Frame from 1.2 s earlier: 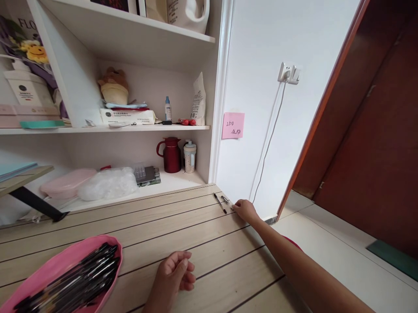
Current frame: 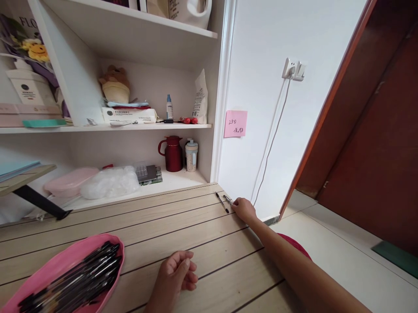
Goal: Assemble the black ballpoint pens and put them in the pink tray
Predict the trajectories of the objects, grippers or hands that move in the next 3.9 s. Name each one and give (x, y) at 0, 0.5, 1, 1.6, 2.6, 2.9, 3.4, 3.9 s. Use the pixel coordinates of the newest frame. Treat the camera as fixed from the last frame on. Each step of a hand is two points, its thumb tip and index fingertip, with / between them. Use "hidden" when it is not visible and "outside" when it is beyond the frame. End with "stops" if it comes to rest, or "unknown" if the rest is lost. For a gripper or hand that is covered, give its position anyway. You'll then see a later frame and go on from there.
black ballpoint pen with clear barrel: hidden hidden hidden hidden hidden hidden (138, 289) (192, 264)
clear pen cap with black clip: hidden hidden hidden hidden hidden hidden (154, 247) (199, 244)
left hand: (192, 258)/(192, 257) (193, 258)/(193, 257) (193, 258)/(192, 256) (191, 259)/(193, 257) (61, 300)/(74, 290) (55, 298)/(69, 289) (128, 285)/(128, 282) (195, 280)/(195, 254)
right hand: (235, 208)/(234, 208) (226, 208)/(231, 212) (231, 209)/(233, 211) (236, 212)/(238, 215) (212, 269)/(216, 274) (210, 271)/(215, 276) (195, 264)/(197, 273) (202, 232)/(196, 241)

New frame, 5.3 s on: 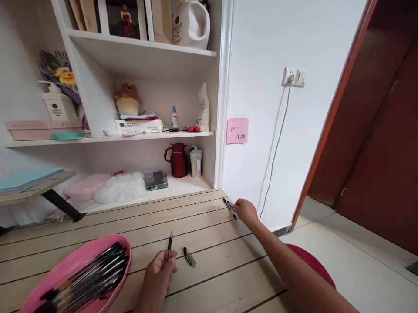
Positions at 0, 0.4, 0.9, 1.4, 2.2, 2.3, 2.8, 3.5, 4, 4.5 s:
black ballpoint pen with clear barrel: (230, 208) (230, 208) (228, 209) (228, 208) (220, 211) (218, 210) (216, 211) (220, 209) stops
clear pen cap with black clip: (232, 205) (230, 204) (230, 205) (229, 205) (222, 206) stops
right hand: (235, 207)/(234, 210) (232, 208)/(234, 209) (233, 209)/(235, 210) (230, 208)/(233, 209) (223, 209)/(226, 210) (223, 208)/(226, 210) (224, 207)/(226, 211) (227, 217)/(229, 218) (235, 213)/(234, 214) (232, 215)/(230, 216)

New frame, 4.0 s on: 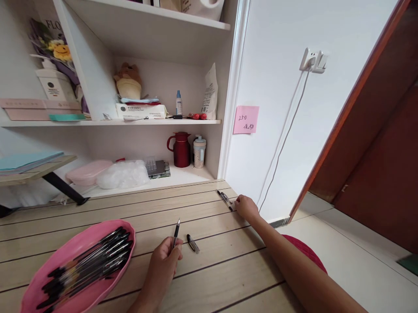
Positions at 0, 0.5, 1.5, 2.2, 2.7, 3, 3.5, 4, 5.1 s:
black ballpoint pen with clear barrel: (175, 238) (176, 239) (164, 246) (170, 246) (173, 251) (174, 264) (175, 261) stops
clear pen cap with black clip: (193, 243) (193, 243) (193, 243) (193, 243) (193, 243) (193, 243) (193, 243) (212, 202) (216, 201)
left hand: (182, 244)/(182, 245) (182, 243)/(182, 248) (168, 239)/(171, 232) (175, 239)/(176, 232) (182, 244)/(183, 237) (185, 245)/(185, 250) (183, 243)/(183, 248) stops
right hand: (238, 203)/(237, 204) (236, 204)/(233, 205) (200, 238)/(198, 241) (198, 262)/(201, 250) (183, 225)/(186, 234) (177, 224)/(184, 232) (187, 217)/(187, 228) (215, 207)/(215, 206) (225, 192)/(225, 195)

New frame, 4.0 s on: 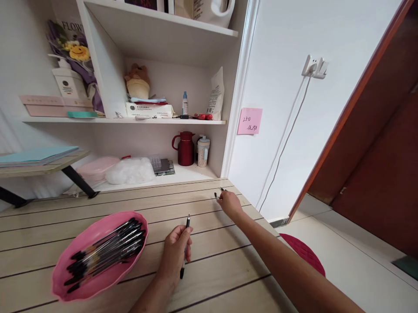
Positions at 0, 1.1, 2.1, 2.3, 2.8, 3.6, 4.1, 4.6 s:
right hand: (220, 203)/(220, 202) (230, 189)/(229, 191) (191, 217)/(195, 226) (190, 216)/(195, 225) (190, 217)/(190, 222) (190, 215)/(189, 220) (198, 206)/(197, 209) (213, 219)/(212, 219)

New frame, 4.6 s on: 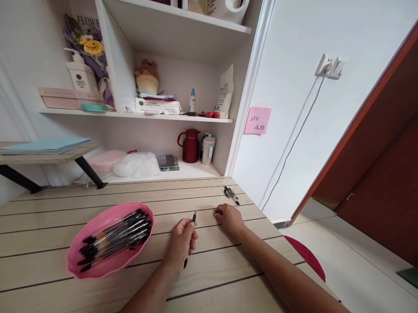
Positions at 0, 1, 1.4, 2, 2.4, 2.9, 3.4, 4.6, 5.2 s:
black ballpoint pen with clear barrel: (190, 239) (191, 239) (191, 239) (192, 240) (192, 239) (192, 240) (192, 239) (225, 194) (226, 195)
left hand: (196, 224)/(196, 228) (197, 224)/(196, 229) (196, 225)/(196, 230) (196, 224)/(197, 229) (196, 225)/(197, 230) (197, 225)/(197, 229) (197, 223)/(196, 228) (193, 219)/(195, 215) (195, 221)/(196, 217)
right hand: (216, 215)/(215, 215) (222, 210)/(223, 213) (234, 202)/(235, 203) (230, 198)/(232, 200) (231, 200)/(234, 201) (231, 199)/(233, 201) (229, 198)/(232, 201) (231, 203)/(230, 204) (230, 202)/(231, 202)

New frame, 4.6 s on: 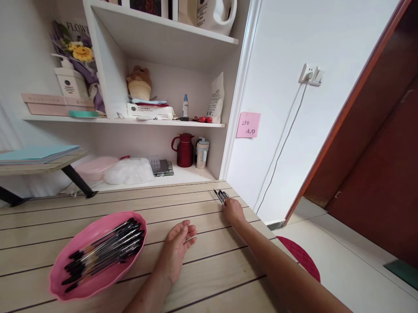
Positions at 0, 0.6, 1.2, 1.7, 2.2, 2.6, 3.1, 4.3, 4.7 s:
left hand: (187, 227)/(189, 222) (189, 228)/(190, 224) (190, 228)/(191, 224) (193, 232)/(194, 227) (205, 263)/(209, 258) (108, 262)/(107, 270) (98, 274)/(101, 269) (210, 236)/(210, 241) (211, 237)/(210, 243)
right hand: (226, 207)/(225, 208) (225, 206)/(226, 207) (226, 202)/(229, 205) (241, 215)/(239, 221) (233, 233)/(233, 233) (232, 235)/(232, 236) (232, 235)/(231, 236) (207, 217)/(200, 227) (211, 215)/(201, 221)

